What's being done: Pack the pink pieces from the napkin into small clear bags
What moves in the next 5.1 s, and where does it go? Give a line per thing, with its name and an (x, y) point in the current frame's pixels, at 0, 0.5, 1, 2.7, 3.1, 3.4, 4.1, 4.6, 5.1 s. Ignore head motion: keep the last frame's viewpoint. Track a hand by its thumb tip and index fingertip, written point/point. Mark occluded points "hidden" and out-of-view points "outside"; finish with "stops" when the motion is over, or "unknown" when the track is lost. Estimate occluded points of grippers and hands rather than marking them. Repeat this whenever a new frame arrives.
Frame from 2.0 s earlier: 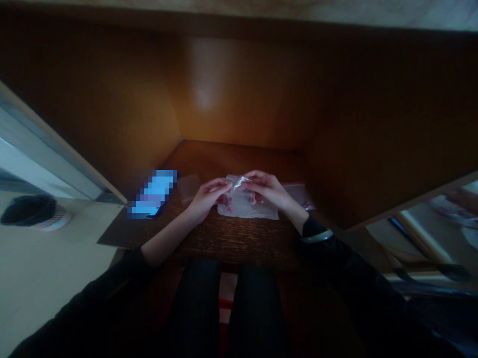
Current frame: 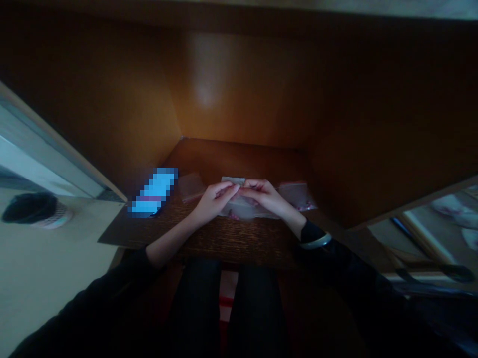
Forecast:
small clear zip bag: (239, 202) (241, 205) (292, 195) (302, 197) stops
small clear zip bag: (192, 186) (192, 186) (192, 186) (194, 191) (210, 198) (225, 204) (233, 204) stops
left hand: (237, 188)/(237, 197) (239, 190)/(242, 196) (280, 194)/(275, 174) (198, 196)/(197, 199) unknown

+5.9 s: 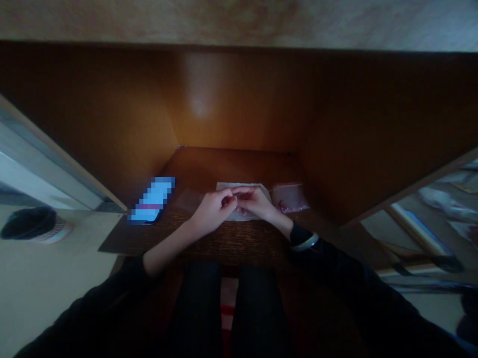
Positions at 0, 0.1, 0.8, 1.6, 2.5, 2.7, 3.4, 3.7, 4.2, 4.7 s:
small clear zip bag: (230, 201) (217, 193) (226, 196) (223, 199) (223, 198) (224, 199) (223, 200) (223, 200) (221, 198) (223, 201)
left hand: (235, 201)/(232, 207) (236, 201)/(232, 199) (239, 203)/(235, 194) (236, 205)/(232, 193) (236, 208)/(232, 192) (236, 208)/(233, 193) (236, 209)/(233, 193) (234, 204)/(233, 192) (232, 195)/(235, 194) (229, 194)/(237, 195)
right hand: (231, 202)/(226, 196) (231, 203)/(226, 192) (244, 179)/(239, 178) (237, 185)/(236, 186) (251, 191)/(246, 191) (251, 192)/(246, 190) (248, 189)/(245, 188) (252, 201)/(249, 199) (250, 195)/(250, 197) (238, 187)/(234, 187)

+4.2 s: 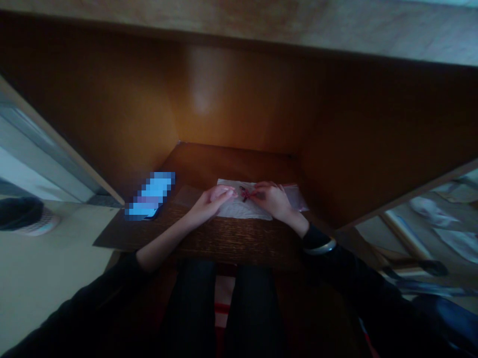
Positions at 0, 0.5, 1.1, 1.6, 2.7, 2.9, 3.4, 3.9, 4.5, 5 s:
left hand: (234, 193)/(237, 193) (231, 192)/(238, 194) (228, 190)/(237, 190) (228, 191)/(237, 191) (233, 196)/(240, 195) (232, 196)/(239, 193) (231, 194)/(238, 193) (234, 198)/(240, 193) (234, 199)/(239, 194) (236, 204)/(240, 196)
right hand: (251, 194)/(250, 197) (241, 186)/(237, 186) (250, 199)/(248, 198) (247, 200)/(246, 197) (244, 183)/(241, 187) (250, 191)/(249, 192) (249, 196)/(248, 195) (248, 187)/(247, 187) (249, 199)/(243, 199) (247, 203)/(243, 202)

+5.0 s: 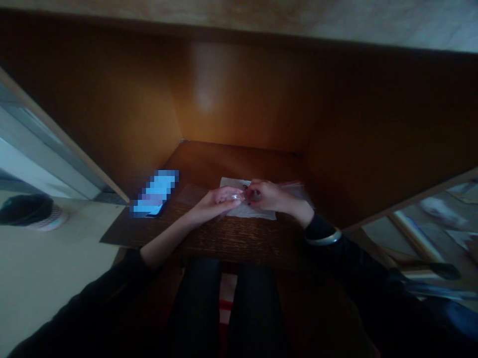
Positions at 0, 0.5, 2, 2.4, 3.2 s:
small clear zip bag: (231, 198) (233, 203) (246, 182) stops
left hand: (240, 203)/(244, 195) (244, 215)/(249, 205) (247, 169)/(244, 168) (245, 173)/(242, 176) (244, 174)/(243, 178)
right hand: (251, 202)/(246, 201) (253, 209)/(246, 208) (253, 175)/(249, 172) (254, 172)/(252, 174) (257, 172)/(260, 174)

